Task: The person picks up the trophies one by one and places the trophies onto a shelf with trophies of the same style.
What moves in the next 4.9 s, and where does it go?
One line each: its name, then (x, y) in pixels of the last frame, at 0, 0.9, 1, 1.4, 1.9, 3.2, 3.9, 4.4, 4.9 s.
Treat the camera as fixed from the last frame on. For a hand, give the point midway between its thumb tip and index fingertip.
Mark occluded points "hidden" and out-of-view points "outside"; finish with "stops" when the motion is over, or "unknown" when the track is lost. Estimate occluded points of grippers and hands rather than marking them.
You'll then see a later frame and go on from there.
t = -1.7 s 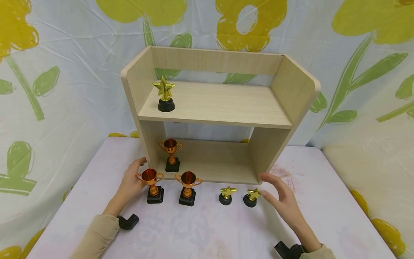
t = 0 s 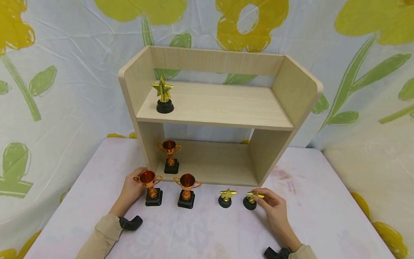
gold star trophy with black base: (252, 199) (251, 199) (251, 199) (253, 198) (253, 193) (257, 181) (259, 178) (257, 175) (255, 172)
right hand: (261, 195) (261, 195) (261, 195) (261, 193) (263, 188) (269, 174) (269, 171) (267, 168) (266, 165)

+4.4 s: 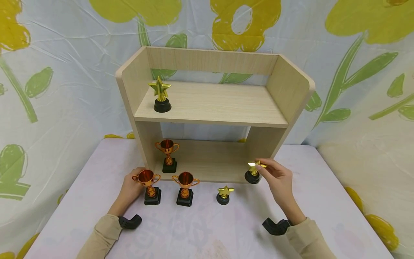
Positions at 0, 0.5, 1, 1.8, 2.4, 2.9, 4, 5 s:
gold star trophy with black base: (254, 172) (252, 169) (249, 166) (244, 163) (240, 162) (238, 160) (231, 156) (226, 151)
right hand: (264, 165) (262, 161) (259, 159) (254, 156) (250, 154) (247, 152) (241, 148) (236, 143)

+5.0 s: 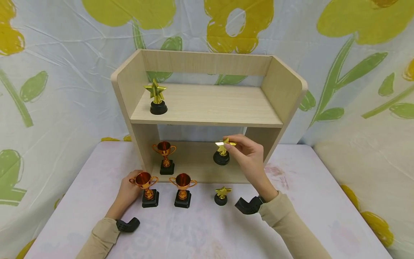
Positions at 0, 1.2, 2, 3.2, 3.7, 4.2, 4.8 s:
gold star trophy with black base: (223, 152) (219, 143) (217, 133) (214, 119) (214, 114) (213, 106) (212, 101)
right hand: (232, 144) (229, 133) (228, 122) (224, 107) (223, 100) (222, 93) (220, 87)

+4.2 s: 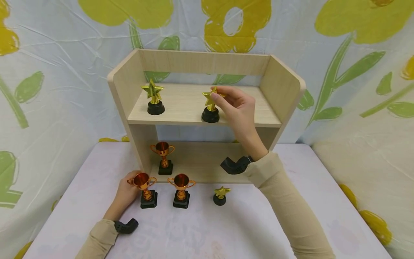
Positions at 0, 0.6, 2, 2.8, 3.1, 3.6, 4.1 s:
right hand: (220, 93) (218, 87) (215, 87) (230, 80) (238, 81) (242, 86) (248, 98)

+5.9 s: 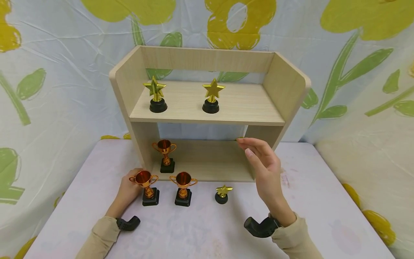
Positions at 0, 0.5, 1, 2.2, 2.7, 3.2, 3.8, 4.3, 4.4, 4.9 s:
right hand: (252, 146) (248, 155) (246, 165) (234, 184) (231, 189) stops

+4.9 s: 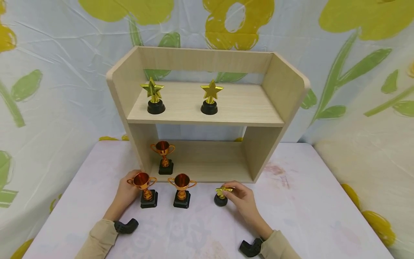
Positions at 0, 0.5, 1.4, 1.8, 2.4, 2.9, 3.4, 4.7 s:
gold star trophy with black base: (221, 196) (221, 197) (222, 196) (223, 196) (224, 192) (224, 189) (227, 187) (234, 181)
right hand: (231, 190) (230, 190) (230, 189) (231, 189) (233, 187) (234, 182) (237, 179) (244, 173)

